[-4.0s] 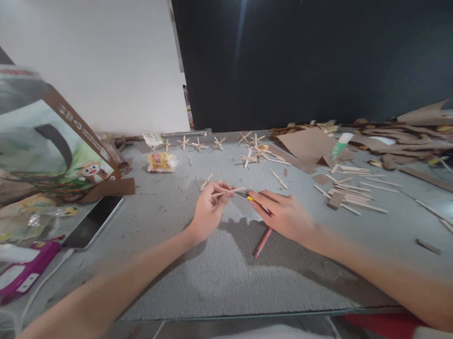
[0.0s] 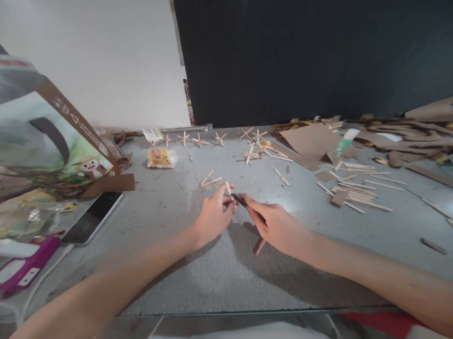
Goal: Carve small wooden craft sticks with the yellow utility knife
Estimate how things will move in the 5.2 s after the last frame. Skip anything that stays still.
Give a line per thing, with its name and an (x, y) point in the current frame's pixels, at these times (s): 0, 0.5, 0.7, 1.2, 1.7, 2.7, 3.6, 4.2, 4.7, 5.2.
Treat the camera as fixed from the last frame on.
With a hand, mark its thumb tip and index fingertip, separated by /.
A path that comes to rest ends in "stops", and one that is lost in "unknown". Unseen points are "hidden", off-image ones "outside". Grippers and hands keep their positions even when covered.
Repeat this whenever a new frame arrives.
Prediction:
yellow utility knife: (253, 210) (254, 210) (253, 210) (254, 210) (260, 216) (262, 215) (261, 218) (264, 216) (261, 223) (260, 212)
short wooden craft stick: (229, 192) (229, 191) (231, 193) (228, 188) (238, 193) (240, 193) (232, 193) stops
left hand: (233, 203)/(235, 191) (232, 203)/(235, 188) (231, 203)/(236, 188) (231, 198)/(234, 180) (240, 197)/(248, 185) (246, 202)/(230, 170) (241, 200)/(232, 170) (241, 201)/(236, 171) (241, 200)/(234, 169) (241, 199)/(231, 171)
right hand: (252, 214)/(239, 199) (249, 213)/(236, 199) (249, 214)/(236, 199) (244, 204)/(233, 203) (251, 203)/(242, 205) (253, 204)/(246, 210) (247, 207)/(245, 217) (248, 203)/(238, 206) (245, 206)/(237, 211) (249, 217)/(238, 190)

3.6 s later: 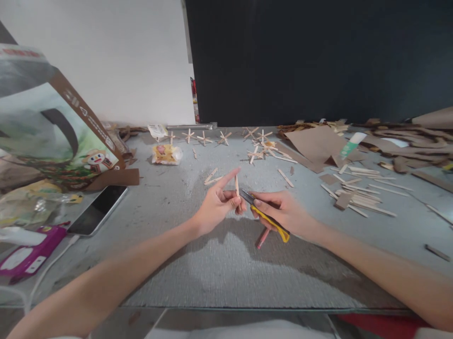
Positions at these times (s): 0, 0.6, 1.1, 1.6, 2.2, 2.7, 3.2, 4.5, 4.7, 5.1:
yellow utility knife: (266, 217) (269, 215) (266, 221) (265, 211) (264, 209) (282, 207) (281, 207) (277, 196) (274, 200) (266, 204)
short wooden craft stick: (237, 190) (239, 189) (238, 188) (237, 189) (237, 188) (251, 201) (254, 203) (244, 209) stops
left hand: (247, 197)/(237, 168) (247, 199)/(241, 169) (247, 197)/(240, 167) (246, 197)/(236, 169) (247, 197)/(237, 170) (261, 210)/(254, 187) (265, 212)/(256, 189) (255, 220)/(247, 200) (253, 220)/(245, 204) (253, 221)/(245, 205)
right hand: (253, 204)/(250, 214) (254, 201)/(243, 204) (251, 204)/(241, 209) (254, 215)/(243, 188) (252, 212)/(242, 191) (274, 204)/(267, 212) (276, 207)/(268, 218) (266, 201)/(263, 203) (267, 203)/(258, 203) (264, 205)/(255, 207)

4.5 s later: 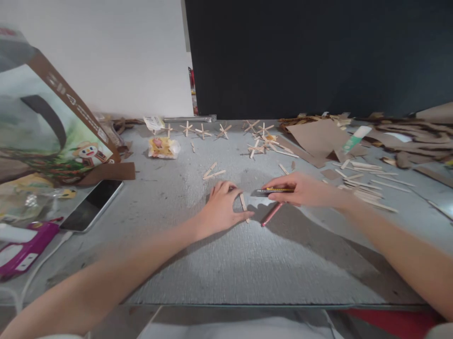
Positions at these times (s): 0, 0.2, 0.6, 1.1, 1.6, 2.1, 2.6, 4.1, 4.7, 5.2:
yellow utility knife: (277, 191) (274, 195) (266, 199) (265, 200) (256, 200) (254, 202) (258, 197) (256, 198) (248, 200) (249, 199)
left hand: (254, 216)/(247, 196) (253, 215)/(244, 199) (252, 216)/(244, 200) (253, 216)/(244, 202) stops
right hand: (266, 196)/(263, 199) (267, 199)/(257, 199) (263, 201)/(254, 202) (263, 201)/(257, 205) (260, 197)/(264, 203) (261, 199)/(263, 203) (260, 197)/(260, 204) (259, 198)/(260, 206) (257, 197)/(261, 204) (256, 201)/(258, 204)

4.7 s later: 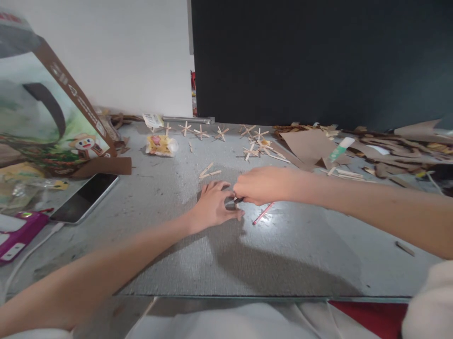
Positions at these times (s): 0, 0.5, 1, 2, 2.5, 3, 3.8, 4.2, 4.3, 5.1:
yellow utility knife: (241, 200) (242, 198) (247, 196) (254, 203) (253, 204) (253, 203) (240, 202) (238, 201) stops

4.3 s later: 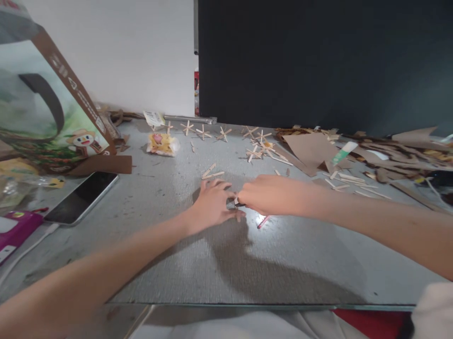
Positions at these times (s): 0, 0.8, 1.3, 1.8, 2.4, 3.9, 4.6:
yellow utility knife: (241, 204) (241, 203) (242, 202) (251, 189) (262, 191) (261, 198) (260, 205)
short wooden craft stick: (237, 205) (235, 207) (236, 203) (235, 202) (236, 201) (228, 199) (231, 187)
left hand: (243, 214)/(237, 206) (241, 213)/(235, 210) (232, 201)/(240, 194) (217, 181)/(226, 175) (237, 202)/(233, 186) (229, 215)/(227, 193) (236, 197)/(232, 176)
right hand: (260, 200)/(259, 208) (257, 198)/(251, 204) (260, 198)/(255, 206) (268, 199)/(250, 188) (259, 191)/(251, 186) (255, 197)/(247, 197) (248, 202)/(245, 210)

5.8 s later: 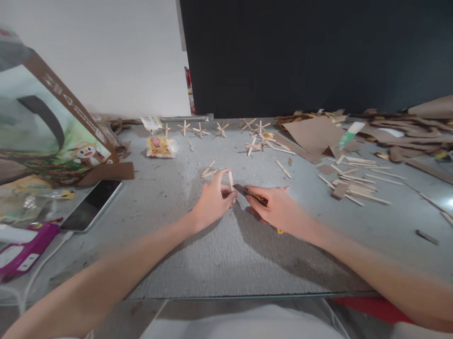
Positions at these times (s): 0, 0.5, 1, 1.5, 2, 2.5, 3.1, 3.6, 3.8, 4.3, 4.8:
yellow utility knife: (258, 200) (258, 201) (260, 205) (266, 209) (269, 207) (266, 208) (263, 186) (261, 191) stops
short wooden craft stick: (231, 184) (234, 184) (233, 185) (234, 186) (234, 186) (234, 187) (236, 185) (240, 189) (241, 190) (243, 192) (238, 187)
left hand: (236, 193)/(233, 172) (233, 194)/(236, 175) (236, 191)/(236, 172) (245, 189)/(236, 173) (244, 189)/(236, 173) (243, 190)/(236, 173) (245, 188)/(237, 169) (242, 197)/(239, 174) (243, 199)/(241, 175) (246, 201)/(244, 177) (245, 191)/(236, 172)
right hand: (248, 197)/(244, 206) (248, 198)/(241, 204) (245, 198)/(243, 206) (246, 198)/(239, 201) (246, 195)/(240, 199) (246, 199)/(244, 205) (248, 187)/(248, 191) (246, 192)/(241, 195) (247, 192)/(243, 194) (247, 192)/(246, 196) (246, 190)/(247, 195)

